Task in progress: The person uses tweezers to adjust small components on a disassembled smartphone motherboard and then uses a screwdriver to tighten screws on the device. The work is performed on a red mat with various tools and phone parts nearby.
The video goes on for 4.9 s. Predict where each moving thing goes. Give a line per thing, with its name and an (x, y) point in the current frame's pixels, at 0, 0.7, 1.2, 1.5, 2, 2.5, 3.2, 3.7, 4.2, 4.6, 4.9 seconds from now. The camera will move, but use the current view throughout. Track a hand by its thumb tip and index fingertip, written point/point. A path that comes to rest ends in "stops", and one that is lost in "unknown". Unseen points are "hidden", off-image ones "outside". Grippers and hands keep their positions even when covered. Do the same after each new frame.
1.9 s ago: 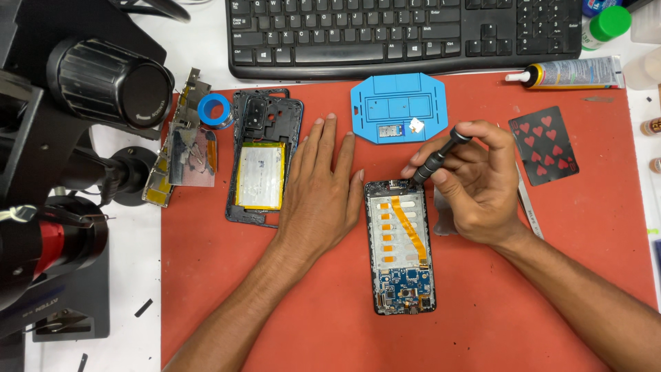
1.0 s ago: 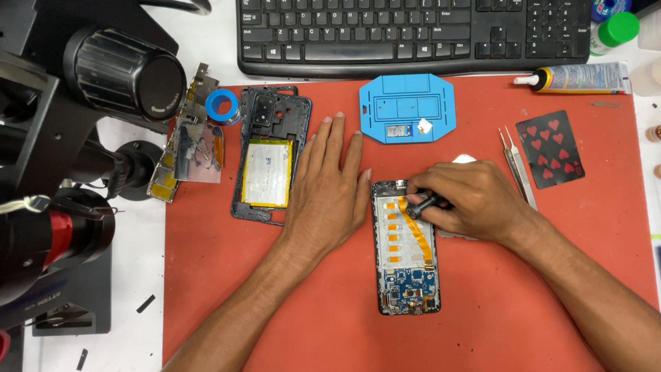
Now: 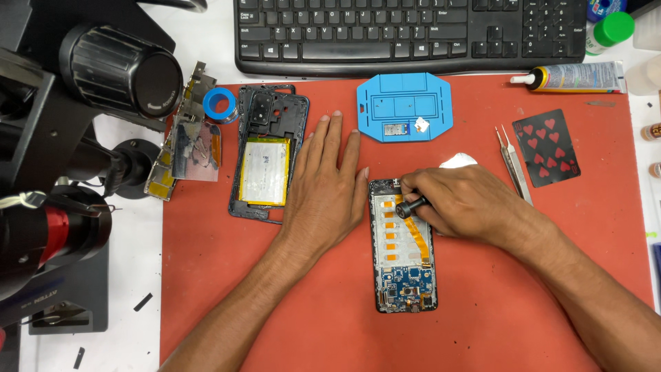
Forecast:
black precision screwdriver: (415, 204) (434, 115) (447, 92) (427, 124) (401, 159) (389, 175) (385, 173) (378, 181) (389, 182) (382, 176) (394, 175)
right hand: (424, 201)/(414, 192) (429, 124)/(425, 113) (423, 98)/(426, 97) (429, 125)/(423, 108) (387, 172)/(428, 140) (390, 186)/(414, 164) (372, 196)/(402, 158) (369, 193)/(378, 172) (378, 195)/(402, 167) (375, 196)/(389, 163) (381, 200)/(414, 155)

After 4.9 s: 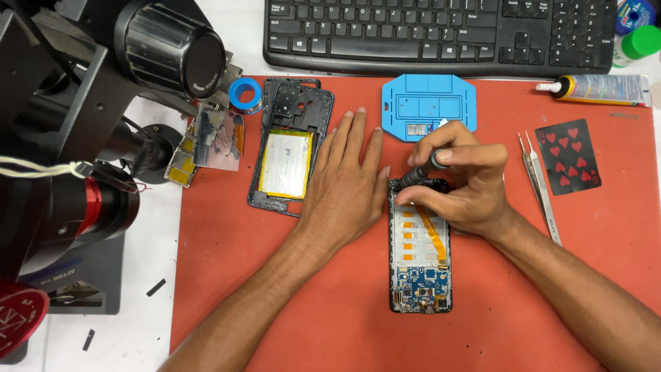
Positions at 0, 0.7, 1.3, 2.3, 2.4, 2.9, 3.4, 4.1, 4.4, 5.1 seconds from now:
black precision screwdriver: (420, 173) (415, 176) (409, 181) (411, 178) (411, 178) (414, 182) (413, 174) (411, 175) (418, 172) (409, 179)
right hand: (403, 197)/(443, 153) (401, 196)/(431, 161) (402, 187)/(417, 171) (405, 183)/(415, 168) (404, 189)/(415, 169) (402, 196)/(430, 173) (412, 183)/(421, 167) (408, 184)/(420, 166) (410, 191)/(432, 161) (404, 185)/(412, 168)

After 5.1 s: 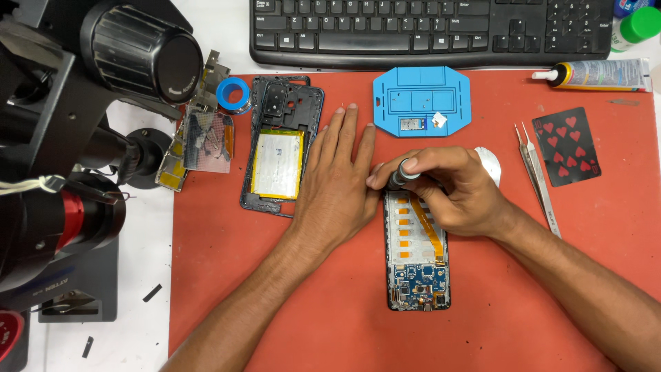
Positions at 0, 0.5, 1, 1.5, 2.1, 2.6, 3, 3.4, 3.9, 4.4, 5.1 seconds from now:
black precision screwdriver: (401, 177) (411, 167) (398, 177) (415, 157) (431, 123) (425, 127) (421, 130) (421, 131) (414, 141) (415, 144) (414, 155)
left hand: (377, 171)/(371, 128) (377, 166)/(371, 127) (378, 168)/(371, 127) (378, 167)/(371, 127) (388, 185)/(380, 192) (384, 179)/(378, 193) (384, 178)/(382, 190) (379, 176)/(376, 192) (376, 185)/(383, 179) (382, 184)/(383, 181) (382, 182)/(379, 186)
right hand: (396, 182)/(402, 166) (396, 190)/(431, 150) (396, 181)/(398, 171) (412, 171)/(433, 127) (432, 143)/(454, 80) (427, 147)/(443, 83) (424, 148)/(437, 86) (423, 149)/(437, 87) (413, 161)/(431, 113) (412, 162)/(433, 117) (413, 170)/(433, 136)

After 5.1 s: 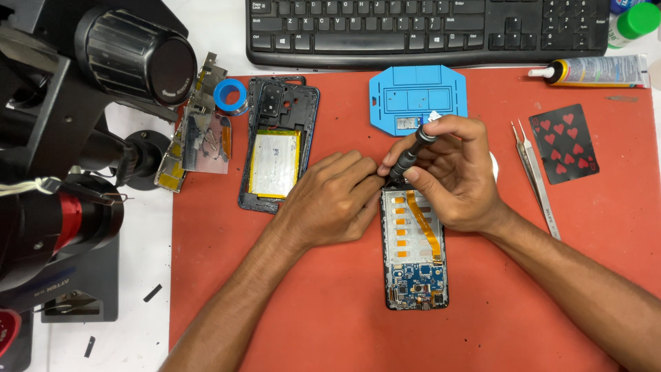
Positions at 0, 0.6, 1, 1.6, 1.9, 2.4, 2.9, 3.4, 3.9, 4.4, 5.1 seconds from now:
black precision screwdriver: (409, 156) (429, 126) (428, 123) (428, 123) (428, 122) (426, 122) (426, 122) (408, 149) (412, 143) (403, 177) (409, 163)
left hand: (378, 183)/(375, 187) (375, 185)/(375, 193) (374, 183)/(370, 197) (380, 194)/(375, 203) (380, 187)/(375, 199) (380, 178)/(374, 196) (380, 179)/(373, 195) (368, 181)/(376, 183) (373, 185)/(381, 177) stops
right hand: (408, 171)/(427, 137) (428, 145)/(456, 88) (428, 142)/(455, 85) (429, 141)/(455, 82) (428, 141)/(452, 83) (427, 142)/(450, 81) (427, 140)/(449, 80) (410, 164)/(430, 117) (409, 162)/(429, 118) (383, 195)/(418, 169) (400, 178)/(430, 151)

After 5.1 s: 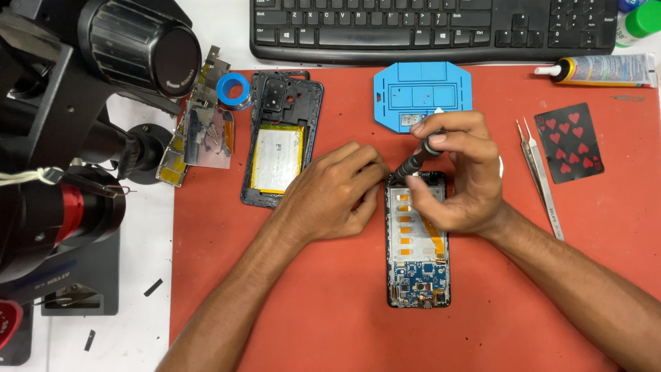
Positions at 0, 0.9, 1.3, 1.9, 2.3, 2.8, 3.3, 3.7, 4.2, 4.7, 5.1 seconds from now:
black precision screwdriver: (415, 160) (414, 159) (437, 123) (435, 122) (434, 121) (434, 120) (432, 119) (434, 117) (418, 139) (416, 141) (415, 150)
left hand: (373, 183)/(385, 177) (376, 186)/(384, 179) (382, 181)/(387, 183) (381, 178)/(384, 187) (383, 173)/(383, 190) (374, 175)/(384, 184) (386, 178)/(384, 192) (389, 178)/(382, 194) (378, 177)/(373, 186) (378, 178)/(380, 179) (378, 177)/(378, 180)
right hand: (405, 176)/(437, 148) (401, 178)/(435, 132) (423, 143)/(466, 83) (426, 137)/(463, 76) (425, 136)/(460, 76) (425, 135)/(458, 76) (425, 134)/(456, 75) (426, 131)/(460, 71) (406, 158)/(440, 102) (403, 161)/(437, 107) (402, 170)/(436, 124)

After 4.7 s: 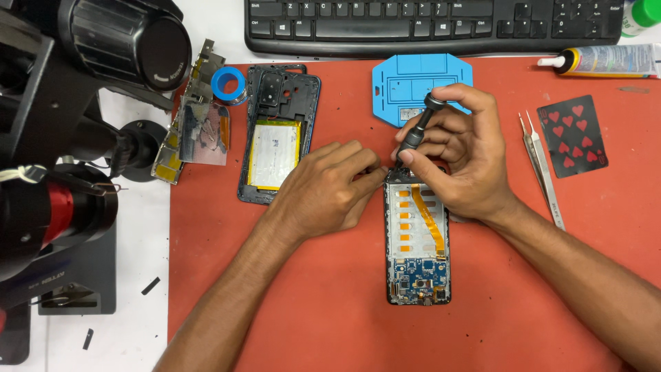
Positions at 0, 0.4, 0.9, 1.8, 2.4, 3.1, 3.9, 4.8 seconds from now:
black precision screwdriver: (416, 134) (415, 144) (409, 161) (407, 159) (404, 153) (407, 154) (429, 125) (432, 105)
left hand: (377, 173)/(379, 174) (377, 172)/(377, 175) (379, 171)/(380, 168) (377, 170)/(376, 174) (379, 167)/(376, 177) (385, 184)/(379, 181) (379, 169)/(378, 177) (389, 169)/(381, 189)
right hand: (403, 155)/(438, 100) (402, 165)/(437, 117) (408, 175)/(426, 143) (411, 166)/(422, 142) (398, 175)/(418, 138) (402, 168)/(419, 130) (419, 149)/(458, 89) (427, 123)/(460, 53)

